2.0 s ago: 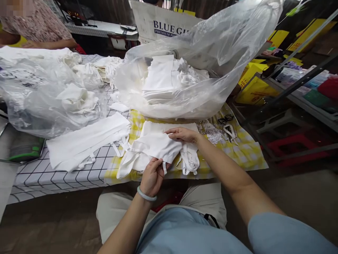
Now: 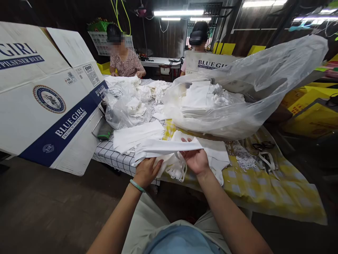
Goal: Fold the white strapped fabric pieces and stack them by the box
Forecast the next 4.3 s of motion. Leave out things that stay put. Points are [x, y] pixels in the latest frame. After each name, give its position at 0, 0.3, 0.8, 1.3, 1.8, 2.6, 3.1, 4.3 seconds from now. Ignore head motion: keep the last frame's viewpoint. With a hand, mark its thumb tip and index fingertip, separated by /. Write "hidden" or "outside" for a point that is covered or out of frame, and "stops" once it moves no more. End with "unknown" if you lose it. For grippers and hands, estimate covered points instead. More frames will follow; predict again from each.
white strapped fabric piece: [166, 148] [164, 151] [152, 149] [135, 155] [144, 165] [159, 156] [164, 149] [188, 155]
left hand: [162, 162]/[159, 164] [162, 162]/[159, 157] [137, 140]/[150, 135] [131, 139]/[141, 126] [128, 149]/[140, 141] [104, 174]/[105, 172] [124, 153]/[122, 151] [184, 164]/[188, 161]
right hand: [192, 144]/[187, 138] [184, 152]/[179, 149] [172, 154]/[162, 155] [156, 152]/[151, 159] [158, 155]/[155, 159] [168, 134]/[164, 134] [164, 127]/[160, 118] [217, 147]/[214, 144]

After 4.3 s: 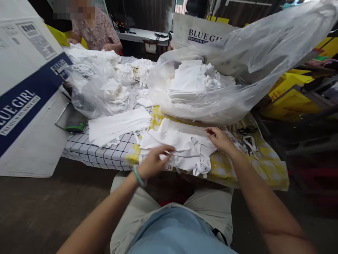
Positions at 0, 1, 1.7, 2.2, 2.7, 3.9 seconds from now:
white strapped fabric piece: [177, 145] [171, 143] [169, 143] [168, 142] [170, 146] [164, 145]
left hand: [173, 155]/[177, 151] [149, 133]/[146, 131] [149, 134]/[147, 127] [148, 136]/[144, 128] [145, 139]/[143, 134] [144, 137]/[136, 136]
right hand: [207, 135]/[205, 131] [199, 138]/[200, 138] [197, 139]/[196, 139] [195, 156]/[192, 151] [207, 152]/[203, 151] [190, 140]/[190, 143]

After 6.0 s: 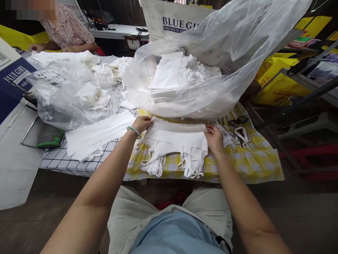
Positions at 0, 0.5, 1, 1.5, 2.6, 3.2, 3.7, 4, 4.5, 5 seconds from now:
left hand: [156, 124]/[153, 122] [150, 158]/[145, 160] [135, 158]/[134, 158] [136, 160]/[133, 161] [133, 161]/[134, 161] [145, 170]/[144, 171] [148, 136]/[149, 134] [160, 134]/[157, 125] [187, 139]/[186, 131] unknown
right hand: [203, 131]/[205, 127] [163, 134]/[159, 128] [159, 136]/[156, 129] unknown

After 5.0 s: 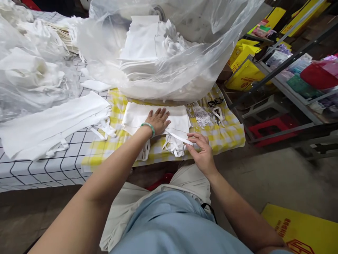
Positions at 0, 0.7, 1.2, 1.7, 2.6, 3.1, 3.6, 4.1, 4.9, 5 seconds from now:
white strapped fabric piece: [55, 123] [55, 123] [55, 123] [55, 123] [55, 123] [55, 123] [55, 118] [50, 117] outside outside
right hand: [188, 144]/[187, 143] [195, 121]/[194, 122] [187, 113]/[186, 115] [184, 118]/[184, 118] [187, 107]/[186, 104] [175, 114]/[177, 108] [90, 94]/[93, 93] [74, 88]/[75, 88] unknown

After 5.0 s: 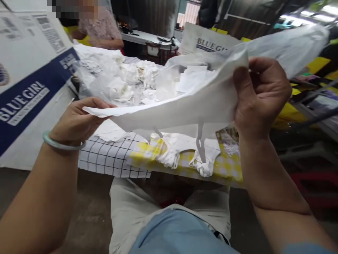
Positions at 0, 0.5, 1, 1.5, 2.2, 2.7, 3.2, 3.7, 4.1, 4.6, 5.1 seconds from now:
white strapped fabric piece: [177, 109] [197, 136] [193, 137] [192, 139] [195, 142] [195, 142] [195, 142] [195, 142] hidden hidden hidden
white strapped fabric piece: [112, 131] [112, 131] [112, 131] [112, 131] [123, 117] [121, 117] [116, 113] [150, 106] [203, 143] [193, 135] [191, 138]
left hand: [114, 114]/[110, 111] [178, 123]/[173, 123] [174, 125]/[173, 123] [182, 129]/[181, 121] [97, 123]/[91, 125] [97, 121]/[91, 117] [91, 113]/[87, 114] [88, 86]/[84, 86] [174, 120]/[170, 120] [176, 122]/[174, 121] [165, 123]/[166, 119]
right hand: [241, 70]/[240, 68] [226, 131]/[224, 131] [220, 134]/[218, 133] [208, 136]/[208, 129] [149, 111]/[149, 112] [144, 106]/[145, 104] [135, 94]/[138, 95] [206, 84]/[204, 81] [235, 133]/[231, 130] [217, 133]/[216, 131] [207, 134]/[207, 129]

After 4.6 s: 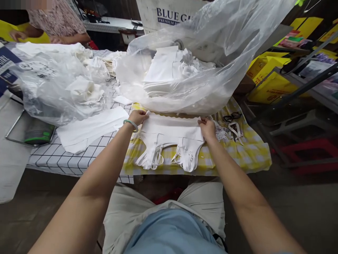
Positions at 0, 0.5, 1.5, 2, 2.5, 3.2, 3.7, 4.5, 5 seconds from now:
white strapped fabric piece: [92, 129] [92, 129] [98, 126] [93, 124] [38, 96] [159, 159] [173, 136] stops
left hand: [151, 118]/[149, 117] [137, 122]/[137, 117] [70, 133]/[62, 130] [73, 134]/[66, 128] outside [62, 118]/[59, 116] [154, 124]/[149, 122] [152, 124]/[144, 122] [152, 123]/[149, 122]
right hand: [198, 122]/[198, 120] [185, 126]/[186, 120] [115, 113]/[118, 110] [99, 106]/[99, 103] [58, 44]/[74, 53] [252, 119]/[233, 112] [197, 126]/[196, 124] [191, 129]/[199, 130] [190, 124]/[194, 126]

